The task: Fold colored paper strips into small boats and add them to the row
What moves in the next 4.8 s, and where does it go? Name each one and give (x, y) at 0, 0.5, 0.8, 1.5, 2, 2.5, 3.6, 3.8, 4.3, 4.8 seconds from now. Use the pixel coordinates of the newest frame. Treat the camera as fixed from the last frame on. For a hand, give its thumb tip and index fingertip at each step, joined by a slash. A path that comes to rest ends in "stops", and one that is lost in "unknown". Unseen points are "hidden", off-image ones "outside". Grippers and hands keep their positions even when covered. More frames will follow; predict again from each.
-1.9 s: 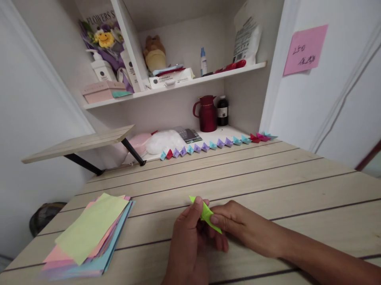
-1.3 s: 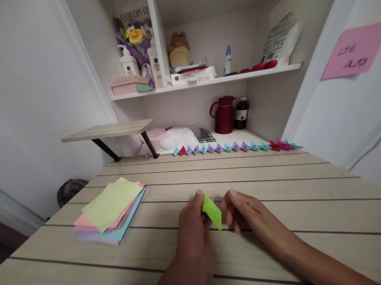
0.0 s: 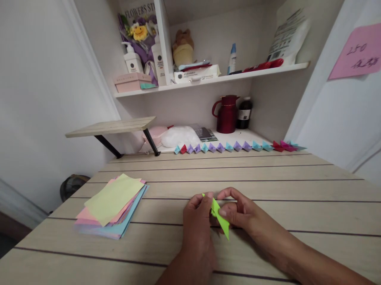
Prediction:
neon green paper boat: (220, 217) (232, 202) (228, 205) (227, 207) (243, 229) (236, 219) (236, 212) (238, 215) (238, 218) (240, 218)
left hand: (214, 194)/(213, 203) (225, 195)/(220, 195) (220, 196)/(217, 198) (219, 198)/(216, 196) (242, 226)/(230, 206) (231, 237)/(235, 207) (229, 226)/(235, 230) (229, 224)/(235, 230) (224, 221)/(230, 227) (226, 223)/(232, 227)
right hand: (219, 208)/(220, 202) (229, 198)/(229, 199) (233, 184)/(226, 199) (227, 198)/(229, 199) (233, 195)/(238, 204) (239, 209)/(232, 211) (248, 213)/(240, 208) (247, 217)/(235, 206) (249, 227)/(237, 210) (245, 226)/(237, 216)

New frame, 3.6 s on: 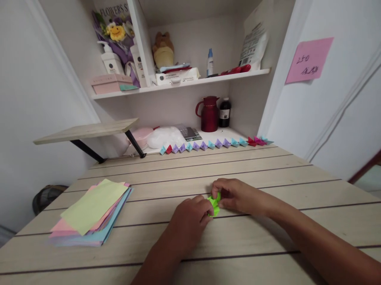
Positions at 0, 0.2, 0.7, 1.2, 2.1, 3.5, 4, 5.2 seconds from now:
neon green paper boat: (214, 204) (215, 207) stops
right hand: (224, 204)/(217, 201) (222, 208)/(212, 199) (225, 216)/(215, 202) (221, 216)/(214, 208) (221, 209)/(213, 213) (215, 203)/(214, 209) (221, 220)/(213, 212) (221, 210)/(208, 198)

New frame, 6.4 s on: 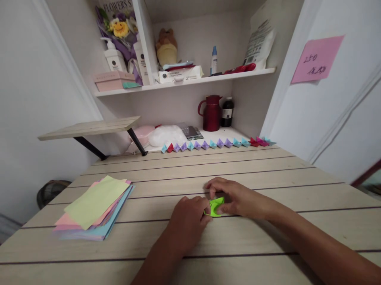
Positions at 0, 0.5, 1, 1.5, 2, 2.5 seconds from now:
neon green paper boat: (215, 207) (215, 209) (216, 210) (217, 210) (213, 201) (168, 178)
left hand: (207, 218)/(209, 218) (209, 217)/(209, 216) (209, 216)/(208, 215) (210, 211)/(210, 217) (205, 210)/(206, 213) (167, 187)/(170, 191)
right hand: (221, 213)/(214, 203) (224, 214)/(212, 204) (220, 214)/(216, 213) (221, 211)/(219, 214) (216, 190)/(211, 187) (214, 188)/(211, 190)

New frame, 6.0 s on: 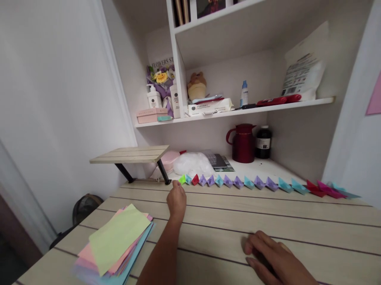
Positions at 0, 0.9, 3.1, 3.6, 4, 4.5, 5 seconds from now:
left hand: (179, 187)/(179, 186) (182, 214)/(185, 217) (187, 191)/(189, 182) (188, 192)/(193, 182) (178, 187)/(179, 183) (209, 238)/(216, 233) outside/(161, 276)

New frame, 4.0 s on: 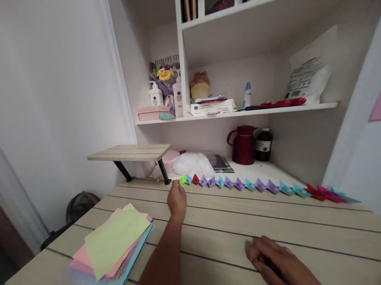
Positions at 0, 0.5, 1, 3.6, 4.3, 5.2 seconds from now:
left hand: (179, 187)/(180, 182) (211, 240)/(218, 235) outside/(164, 280) outside/(122, 256) outside/(124, 253) (117, 268)/(120, 266)

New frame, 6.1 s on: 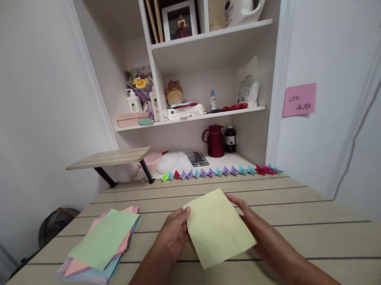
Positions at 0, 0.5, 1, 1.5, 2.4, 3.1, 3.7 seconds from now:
pale yellow paper sheet: (218, 227) (220, 235) (221, 229) (214, 221) (214, 221) (217, 225) (222, 216)
left hand: (194, 209)/(194, 209) (205, 221)/(197, 203) (214, 237)/(202, 205) (212, 231)/(207, 214) (199, 218)/(199, 221) (208, 223)/(206, 215) (193, 211)/(190, 211)
right hand: (241, 202)/(225, 196) (231, 220)/(224, 212) (234, 215)/(230, 215) (229, 222)/(226, 214) (234, 217)/(235, 221) (229, 220)/(230, 226) (237, 211)/(235, 216)

